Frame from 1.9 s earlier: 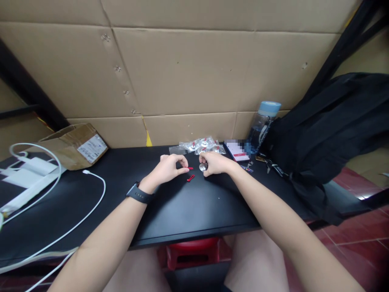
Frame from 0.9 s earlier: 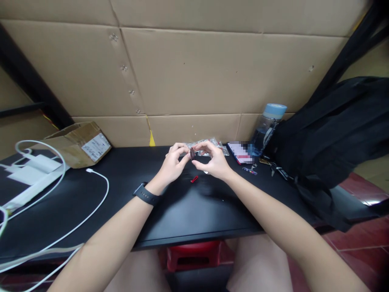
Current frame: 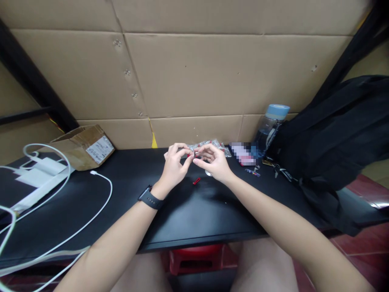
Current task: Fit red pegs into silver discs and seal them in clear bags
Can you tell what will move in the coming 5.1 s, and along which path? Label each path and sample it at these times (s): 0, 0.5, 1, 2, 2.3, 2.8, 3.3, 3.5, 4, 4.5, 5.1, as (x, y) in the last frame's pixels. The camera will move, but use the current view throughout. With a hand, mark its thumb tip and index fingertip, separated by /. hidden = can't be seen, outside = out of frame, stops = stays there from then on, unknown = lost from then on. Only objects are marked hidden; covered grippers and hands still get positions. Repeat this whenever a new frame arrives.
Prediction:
red peg: (194, 155) (195, 158) (197, 165) (197, 168) (197, 168) (197, 168) (197, 168) (197, 168) (197, 168) (196, 169) (197, 161)
red peg: (197, 181) (197, 181) (197, 181) (190, 167) (194, 164) (194, 158) (194, 155) (197, 157) (202, 160) (211, 165) (207, 158)
silver disc: (196, 154) (195, 154) (196, 169) (197, 170) (197, 170) (197, 170) (197, 170) (197, 170) (197, 170) (198, 170) (198, 161)
silver disc: (208, 173) (208, 173) (208, 173) (215, 176) (210, 167) (198, 158) (197, 154) (197, 152) (202, 157) (209, 169) (203, 162)
left hand: (192, 155)/(193, 157) (191, 152)/(191, 154) (201, 186)/(195, 182) (193, 167)/(193, 169) (192, 165)/(196, 165) (193, 158)/(194, 159) (192, 156)/(194, 156) (193, 157)/(193, 156) (191, 153)/(193, 152) (198, 173)/(201, 169) (193, 161)/(194, 164)
right hand: (194, 162)/(200, 153) (197, 157)/(198, 162) (200, 165)/(201, 168) (220, 183)/(208, 176) (213, 174)/(204, 168) (199, 166)/(198, 154) (194, 163)/(199, 153) (198, 153)/(197, 157) (203, 159)/(204, 162) (209, 162)/(210, 165) (203, 162)/(205, 164)

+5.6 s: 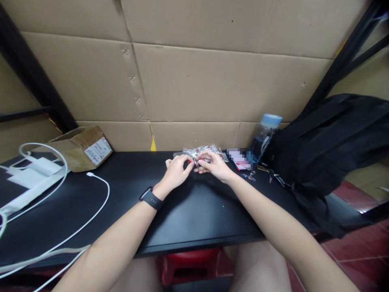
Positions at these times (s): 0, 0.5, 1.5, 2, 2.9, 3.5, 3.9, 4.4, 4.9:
red peg: (204, 161) (203, 164) (206, 173) hidden hidden hidden hidden hidden hidden
silver disc: (196, 163) (197, 165) (204, 174) (199, 172) (195, 166) (193, 163) (192, 165) (190, 166) (187, 164)
silver disc: (199, 163) (199, 165) (205, 174) (200, 173) (196, 166) (194, 163) (193, 165) stops
clear plastic bag: (179, 154) (179, 154) (195, 169) (194, 169) (195, 167) (193, 163) (192, 165) (190, 166) (187, 164)
left hand: (193, 163)/(193, 165) (179, 157)/(174, 145) (189, 190)/(199, 182) (186, 187)/(199, 184) (190, 170)/(190, 173) (186, 165)/(182, 157) (187, 165)/(189, 161) (187, 169)/(185, 172) (181, 163)/(176, 169)
right hand: (198, 161)/(198, 157) (197, 170)/(195, 160) (204, 184)/(209, 178) (200, 175)/(201, 170) (202, 174)/(200, 172) (200, 167)/(198, 159) (195, 170)/(194, 165) (196, 166)/(194, 162) (193, 167)/(191, 159)

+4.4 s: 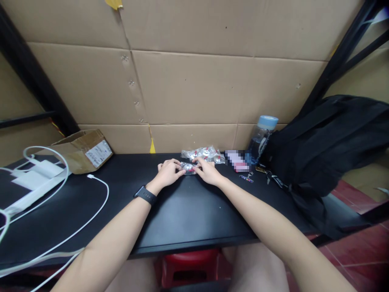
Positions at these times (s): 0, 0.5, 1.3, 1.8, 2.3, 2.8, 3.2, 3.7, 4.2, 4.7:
silver disc: (188, 169) (184, 166) (187, 168) hidden hidden hidden (192, 160) (188, 159) (187, 166) (187, 166)
clear plastic bag: (188, 169) (185, 167) (187, 168) (191, 163) (190, 161) (190, 161) (189, 169) (191, 175) (197, 155) (194, 159)
left hand: (185, 172)/(183, 175) (179, 166)/(175, 171) (182, 170)/(180, 170) (185, 171)/(186, 166) (171, 165)/(168, 159) (173, 164)/(171, 158) (174, 168)/(176, 160) (188, 174)/(188, 166) (189, 173)/(190, 168) (190, 170)/(198, 168)
right hand: (194, 168)/(192, 164) (191, 170)/(189, 161) (195, 175)/(193, 168) (194, 174)/(193, 166) (199, 175)/(204, 166) (191, 169)/(187, 161) (192, 171)/(192, 170) (195, 161)/(195, 165) (209, 148)/(208, 151) (200, 154)/(200, 157)

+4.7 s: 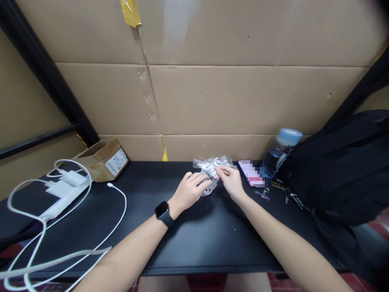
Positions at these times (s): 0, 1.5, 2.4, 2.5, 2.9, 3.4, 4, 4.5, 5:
clear plastic bag: (209, 175) (171, 164) stops
clear plastic bag: hidden (218, 173) (213, 178) (213, 177) (209, 179) (173, 163) stops
silver disc with red peg: hidden (221, 173) (217, 210) stops
clear plastic bag: hidden hidden hidden hidden hidden (214, 172) (217, 176) (212, 187) (207, 172)
silver disc with red peg: hidden hidden hidden hidden hidden hidden (224, 173) (213, 186) (202, 211)
left hand: (205, 186)/(212, 184) (201, 177)/(202, 169) (203, 192)/(206, 168) (203, 192)/(208, 169) (205, 186)/(211, 184) (175, 170)/(176, 166) (183, 171)/(184, 166) (208, 187)/(209, 177) (204, 181)/(200, 173)
right hand: (215, 169)/(214, 171) (224, 167)/(221, 170) (218, 169)/(215, 170) (220, 168)/(217, 168) (214, 173)/(212, 171) (215, 180)/(212, 170) (216, 176)/(222, 174) (214, 178)/(219, 179) (211, 181)/(214, 169)

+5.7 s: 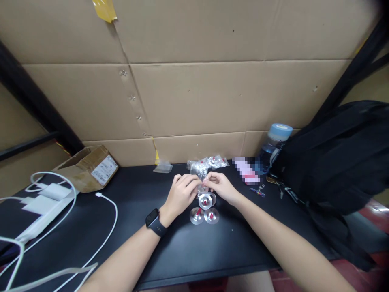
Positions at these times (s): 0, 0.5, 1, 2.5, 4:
clear plastic bag: (201, 180) (200, 180) (163, 166) stops
clear plastic bag: hidden hidden (198, 166) (199, 170) (201, 188)
silver disc with red peg: hidden hidden hidden (199, 169) (205, 187)
left hand: (196, 186)/(202, 184) (199, 189)/(204, 190) (162, 173)/(166, 172) (166, 173)/(167, 168) (203, 197)/(205, 183)
right hand: (202, 181)/(206, 185) (203, 181)/(205, 179) (207, 184)/(204, 185) (203, 178)/(202, 172) (205, 179)/(205, 181)

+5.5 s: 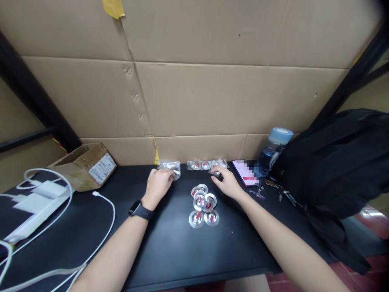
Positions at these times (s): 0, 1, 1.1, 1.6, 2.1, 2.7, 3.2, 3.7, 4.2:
clear plastic bag: (216, 171) (218, 171) (217, 173) (208, 191) (203, 181) (206, 193) (202, 183) (201, 179) (166, 165)
silver disc with red peg: hidden (220, 171) (219, 172) (209, 191) (205, 178) (205, 193) (200, 216) stops
left hand: (171, 177)/(176, 179) (170, 173)/(170, 169) (170, 173)/(169, 167) (200, 182)/(195, 171) (198, 181)/(195, 175) (204, 196)/(205, 188) (199, 184)/(197, 177) (199, 192)/(206, 188) (157, 173)/(162, 173)
right hand: (213, 177)/(210, 174) (217, 173)/(216, 171) (218, 171)/(217, 171) (208, 181)/(204, 179) (209, 185)/(208, 169) (206, 184)/(202, 177) (205, 185)/(205, 172) (206, 182)/(209, 172) (210, 175)/(211, 171)

